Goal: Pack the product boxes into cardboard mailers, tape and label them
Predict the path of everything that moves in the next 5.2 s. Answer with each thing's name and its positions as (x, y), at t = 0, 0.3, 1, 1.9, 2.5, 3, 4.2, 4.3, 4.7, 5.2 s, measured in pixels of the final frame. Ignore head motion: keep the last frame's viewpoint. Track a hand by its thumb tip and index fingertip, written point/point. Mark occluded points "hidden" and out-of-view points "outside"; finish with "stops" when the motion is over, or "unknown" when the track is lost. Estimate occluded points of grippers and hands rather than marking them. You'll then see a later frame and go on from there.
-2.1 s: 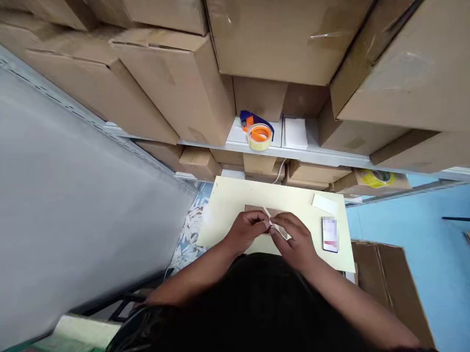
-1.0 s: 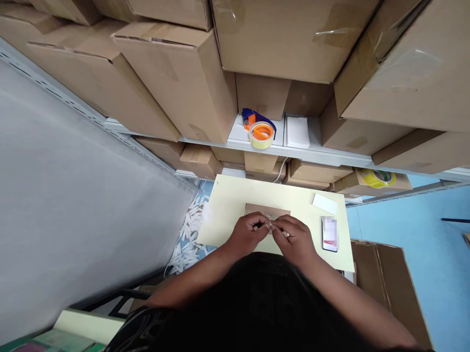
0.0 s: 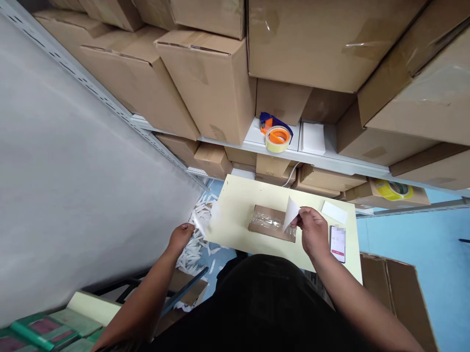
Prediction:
white shipping label: (291, 214) (288, 219) (286, 220) (280, 226) (276, 221) (275, 221) (332, 218) (355, 229) outside outside
taped brown cardboard mailer: (272, 223) (272, 223) (272, 223) (272, 223) (272, 223) (280, 221) (360, 253) (401, 279) outside outside
right hand: (300, 209)/(297, 213) (299, 212)/(297, 215) (288, 221)/(283, 221) (295, 228)/(293, 232) (291, 225)/(289, 231) (290, 226)/(291, 228) (378, 253)/(359, 237) (409, 272)/(383, 251) outside outside

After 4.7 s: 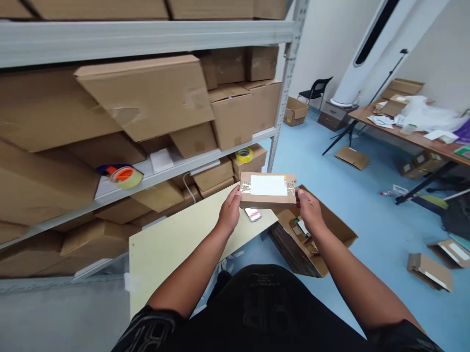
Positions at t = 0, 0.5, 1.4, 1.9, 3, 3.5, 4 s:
white shipping label: (269, 185) (315, 182) hidden hidden hidden hidden hidden
taped brown cardboard mailer: (268, 189) (320, 170) hidden hidden hidden hidden hidden
left hand: (238, 192)/(240, 185) (291, 173)/(291, 172) (257, 188)/(260, 193) (208, 270)/(214, 267) unknown
right hand: (300, 190)/(292, 189) (340, 196)/(331, 197) (307, 203)/(304, 209) (267, 226)/(267, 229) outside unknown

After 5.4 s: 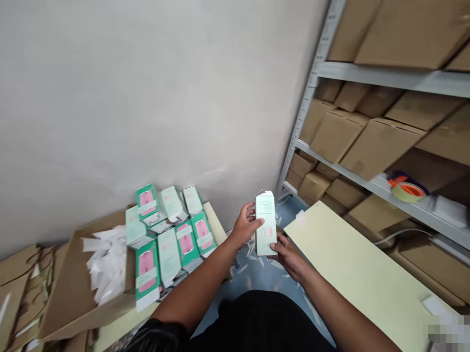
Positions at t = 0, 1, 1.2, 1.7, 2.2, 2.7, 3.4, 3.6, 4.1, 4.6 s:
green and white product box: (266, 224) (370, 241) (361, 237) (367, 234) (367, 234) (364, 235) (358, 233) (360, 233) (378, 234) (379, 232)
pink bottle: hidden hidden hidden hidden hidden (362, 236) (358, 235) (366, 232) (416, 218) (437, 228)
left hand: (265, 219)/(256, 205) (356, 246)/(365, 235) (351, 242)/(361, 232) (354, 228)/(359, 224) (353, 229)/(359, 232) (358, 238)/(365, 229) (354, 244)/(365, 232) (355, 244)/(365, 232) (381, 243)/(377, 215) (412, 224)/(427, 239)

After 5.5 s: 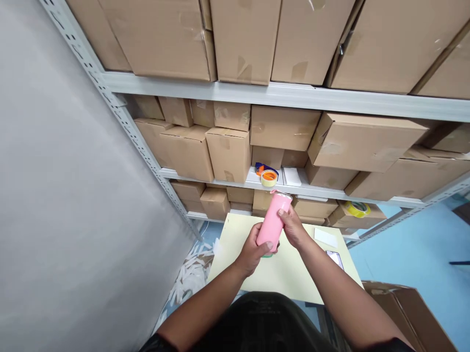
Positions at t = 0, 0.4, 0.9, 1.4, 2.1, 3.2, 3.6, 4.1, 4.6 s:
green and white product box: (267, 253) (255, 250) (261, 240) (266, 231) (269, 239) (269, 240) (270, 240) (270, 238) (272, 236)
pink bottle: (273, 222) (259, 223) (262, 225) (277, 230) (282, 221) (274, 227) (274, 228) (271, 235) (271, 235)
left hand: (271, 243)/(269, 226) (253, 238)/(257, 226) (260, 243)/(261, 228) (271, 241)/(276, 233) (270, 243)/(269, 231) (268, 248)/(266, 236) (269, 246)/(267, 236) stops
right hand: (280, 208)/(276, 203) (262, 214)/(267, 206) (267, 213)/(273, 206) (281, 206)/(284, 209) (294, 209)/(291, 199) (279, 227)/(278, 215) (277, 224)/(278, 218) (271, 239)/(271, 234) (274, 240)/(271, 235)

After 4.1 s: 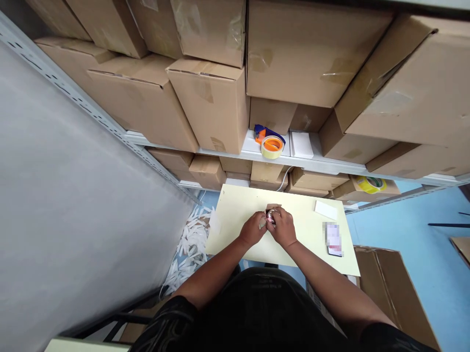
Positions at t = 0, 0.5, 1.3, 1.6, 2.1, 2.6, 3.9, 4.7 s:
green and white product box: (269, 218) (270, 216) (273, 215) (273, 216) (273, 216) (272, 220) (236, 191) (236, 191)
left hand: (267, 224)/(267, 216) (268, 224)/(269, 216) (266, 219)/(273, 213) (269, 215)/(273, 198) (268, 217)/(271, 218) (267, 231)/(264, 214) (227, 224)/(225, 220) (261, 224)/(258, 219)
right hand: (269, 219)/(270, 214) (272, 220)/(270, 215) (276, 225)/(273, 223) (277, 226)/(274, 223) (277, 220)/(278, 220) (276, 227)/(276, 218) unknown

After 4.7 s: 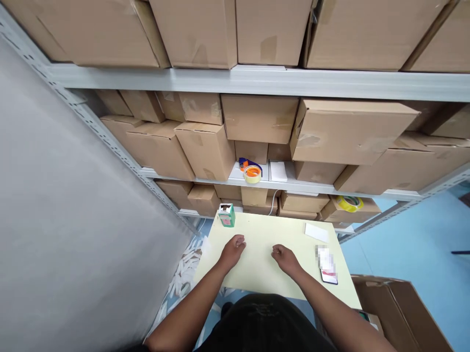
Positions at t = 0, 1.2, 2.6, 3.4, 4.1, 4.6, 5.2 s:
blue and orange tape dispenser: (251, 170) (250, 172) (292, 263) (299, 281) hidden hidden hidden
left hand: (245, 244)/(244, 239) (211, 284)/(212, 284) (239, 287)/(239, 287) (236, 314)/(237, 307) outside unknown
right hand: (272, 252)/(271, 251) (256, 174)/(260, 173) (299, 266)/(299, 268) (282, 259)/(280, 253) outside outside unknown

